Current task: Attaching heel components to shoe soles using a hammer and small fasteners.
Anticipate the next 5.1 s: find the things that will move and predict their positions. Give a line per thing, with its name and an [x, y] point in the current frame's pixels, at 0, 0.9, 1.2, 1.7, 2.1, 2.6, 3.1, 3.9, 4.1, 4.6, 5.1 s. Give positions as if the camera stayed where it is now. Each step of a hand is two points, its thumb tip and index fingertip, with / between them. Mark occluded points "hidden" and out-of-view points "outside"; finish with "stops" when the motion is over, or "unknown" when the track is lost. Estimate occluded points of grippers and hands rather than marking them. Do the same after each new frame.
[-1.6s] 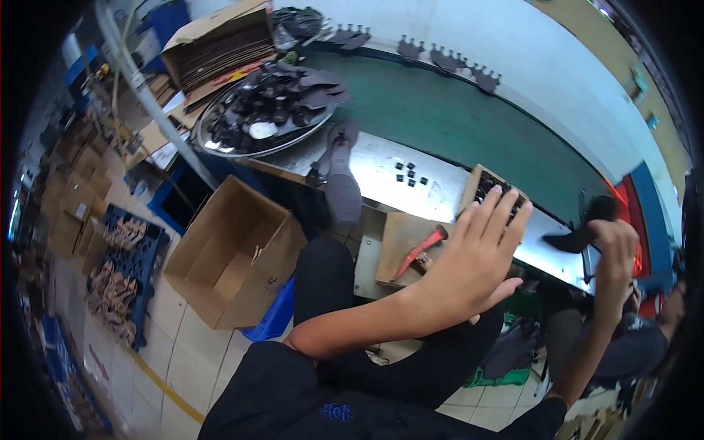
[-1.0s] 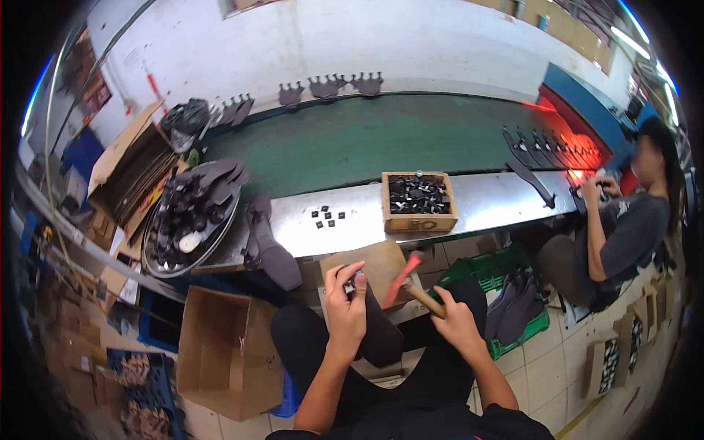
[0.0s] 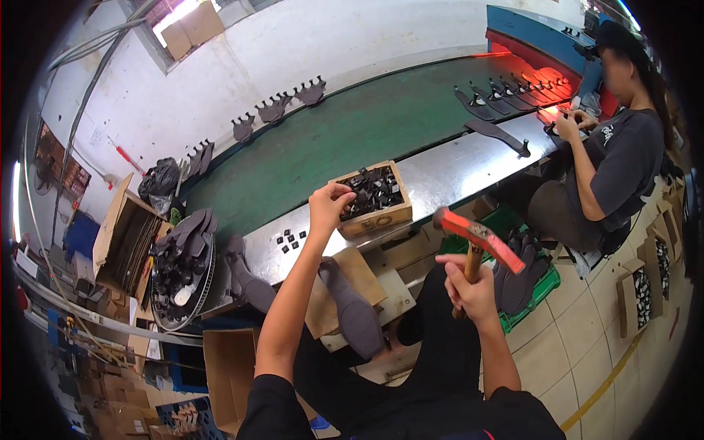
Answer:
red-headed hammer with wooden handle: [474, 256] [415, 284] [391, 278] [402, 267] [409, 250] [345, 237] [332, 264] [329, 271] [333, 270] [331, 279] [360, 280]
dark heeled shoe sole: [351, 306] [351, 306] [351, 306] [351, 306] [376, 314] [363, 311] [366, 316] [363, 316] [365, 316] [367, 313] [389, 304]
small black heel tip with pin: [350, 198] [368, 325] [367, 313] [352, 292] [343, 278] [333, 262] hidden hidden hidden hidden hidden
left hand: [351, 194]/[350, 192] [366, 330]/[353, 324] [360, 324]/[360, 313] [372, 309]/[369, 306] [376, 271]/[335, 249] [340, 272]/[334, 263] [338, 274]/[334, 266] [338, 272]/[337, 262] [338, 273]/[335, 260] [350, 282]/[316, 252] [372, 280]/[344, 247]
right hand: [447, 267]/[437, 261] [374, 328]/[374, 311] [370, 316]/[369, 309] [395, 289]/[392, 288] [400, 264]/[398, 261] [338, 261]/[338, 253] [344, 270]/[332, 262] [351, 294]/[337, 262] [353, 296]/[338, 264] [355, 295]/[337, 265] [377, 289]/[365, 260]

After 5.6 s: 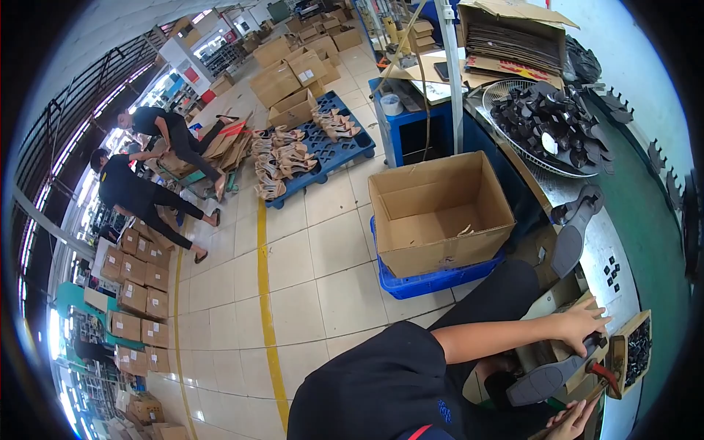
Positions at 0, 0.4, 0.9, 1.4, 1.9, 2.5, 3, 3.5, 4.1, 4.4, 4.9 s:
red-headed hammer with wooden handle: [598, 389] [601, 389] [594, 394] [597, 352] [578, 360] stops
dark heeled shoe sole: [556, 375] [554, 376] [555, 371] [519, 420] [515, 429] [506, 410] [505, 414] [503, 417] [513, 414] [537, 393] [555, 402]
left hand: [579, 361]/[605, 330] [579, 363]/[605, 334] [587, 351]/[597, 338] [546, 402]/[532, 393] [551, 414]/[539, 417] [556, 406]/[548, 413] [554, 408]/[543, 418] [552, 410]/[540, 421] [544, 404]/[539, 401] [536, 320]/[547, 290] [476, 310]/[479, 319]
right hand: [586, 399]/[602, 389] [587, 400]/[602, 391] [583, 402]/[598, 392] [580, 380]/[600, 363] [551, 392]/[557, 378] [535, 369]/[539, 354] [532, 383]/[537, 367] [534, 395]/[540, 379] [530, 390]/[535, 373] [529, 399]/[534, 383] [556, 407]/[556, 381]

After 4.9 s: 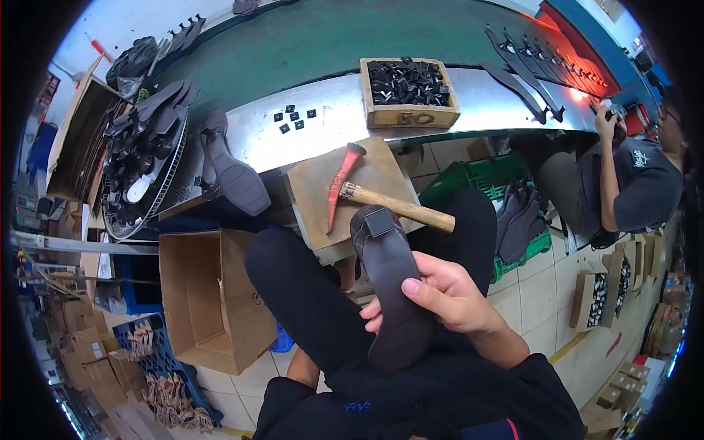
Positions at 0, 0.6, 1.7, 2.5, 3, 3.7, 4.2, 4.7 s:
dark heeled shoe sole: [394, 288] [389, 314] [375, 316] [398, 280] [400, 292] [405, 332] [413, 355] [424, 372]
small black heel tip with pin: [378, 222] [362, 204] hidden [409, 212] [414, 209] [395, 272] [412, 303] [434, 327]
left hand: [312, 274]/[323, 269] [274, 291]/[287, 282] [359, 193]/[369, 188] [404, 194]/[410, 180] [370, 193]/[376, 172] [398, 283]/[398, 264] [411, 317]/[422, 315] [434, 348]/[447, 344]
right hand: [403, 285]/[369, 269] [396, 262]/[365, 257] [376, 269]/[358, 273] [400, 260]/[388, 267] [407, 262]/[394, 266] [419, 324]/[389, 316] [460, 272]/[422, 298] [457, 314]/[414, 335]

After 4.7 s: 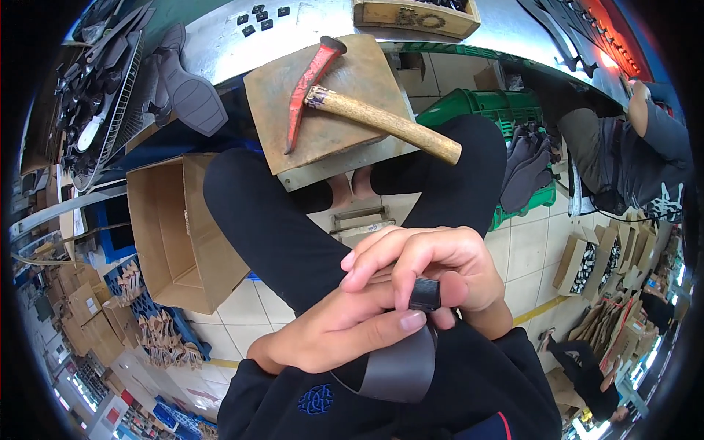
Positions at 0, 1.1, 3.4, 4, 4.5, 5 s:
dark heeled shoe sole: [400, 357] [421, 383] [420, 348] [435, 349] [443, 357] [429, 239]
small black heel tip with pin: [425, 293] hidden [427, 264] [433, 278] hidden hidden
left hand: [420, 323]/[437, 313] [421, 354]/[454, 324] [428, 312]/[442, 293] [420, 317]/[446, 292] [438, 311]/[452, 288] [408, 246]/[414, 186]
right hand: [464, 287]/[394, 300] [434, 335]/[409, 323] [456, 266]/[387, 257] [460, 300]/[400, 267] [460, 293]/[429, 280] [451, 167]/[430, 152]

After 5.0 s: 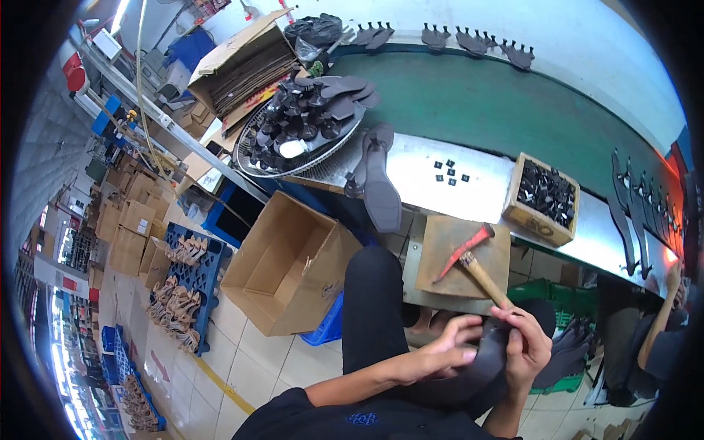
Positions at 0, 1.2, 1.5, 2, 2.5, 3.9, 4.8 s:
red-headed hammer with wooden handle: [476, 271] [476, 271] [476, 271] [476, 271] [537, 295] [596, 318] [559, 306]
dark heeled shoe sole: [623, 233] [623, 233] [643, 210] [461, 302] [452, 289] [462, 251] [462, 251]
small black heel tip with pin: hidden hidden hidden hidden hidden [553, 263] [503, 304]
left hand: [474, 357]/[488, 332] [238, 119]/[235, 119] [235, 61]/[241, 41] [512, 264]/[531, 215] [470, 222]/[463, 213] [551, 250]/[544, 229] [489, 308]/[499, 288]
right hand: [513, 327]/[507, 315] [634, 264]/[641, 268] [643, 214]/[650, 211] [532, 285]/[564, 220] [521, 317]/[525, 316] [566, 311]/[569, 288] [501, 314]/[506, 300]

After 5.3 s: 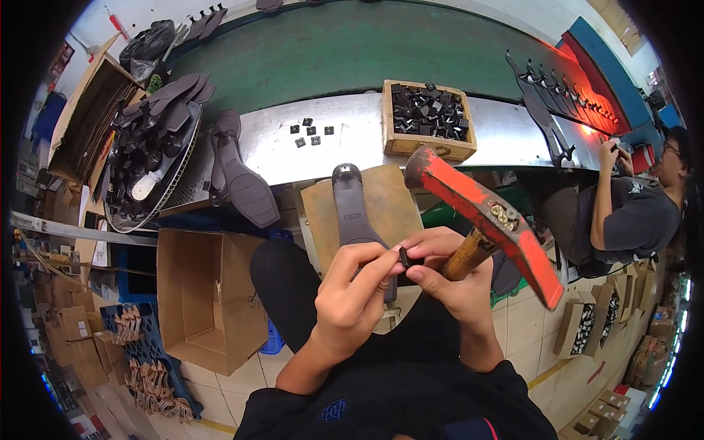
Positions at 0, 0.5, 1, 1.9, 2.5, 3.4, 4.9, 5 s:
red-headed hammer with wooden handle: [476, 244] [452, 222] [396, 155] [394, 170] [462, 188] [379, 206] [351, 237] [351, 237]
dark heeled shoe sole: [353, 216] [353, 216] [374, 242] [382, 252] [380, 250] [389, 361] [208, 202] [206, 173]
small black heel tip with pin: [404, 257] [398, 246] [362, 176] [361, 189] [359, 187] [388, 305] hidden hidden
left hand: [401, 267]/[393, 255] [393, 259]/[388, 254] [363, 189]/[352, 177] [364, 200]/[361, 186] [365, 210]/[335, 164] [387, 323]/[392, 315] [206, 184]/[200, 163] [195, 156]/[179, 141]
right hand: [411, 273]/[413, 255] [404, 259]/[402, 239] [379, 184]/[378, 171] [390, 219]/[388, 184] [437, 257]/[445, 209] [408, 235]/[387, 208] [553, 146]/[559, 145] [570, 148]/[577, 150]

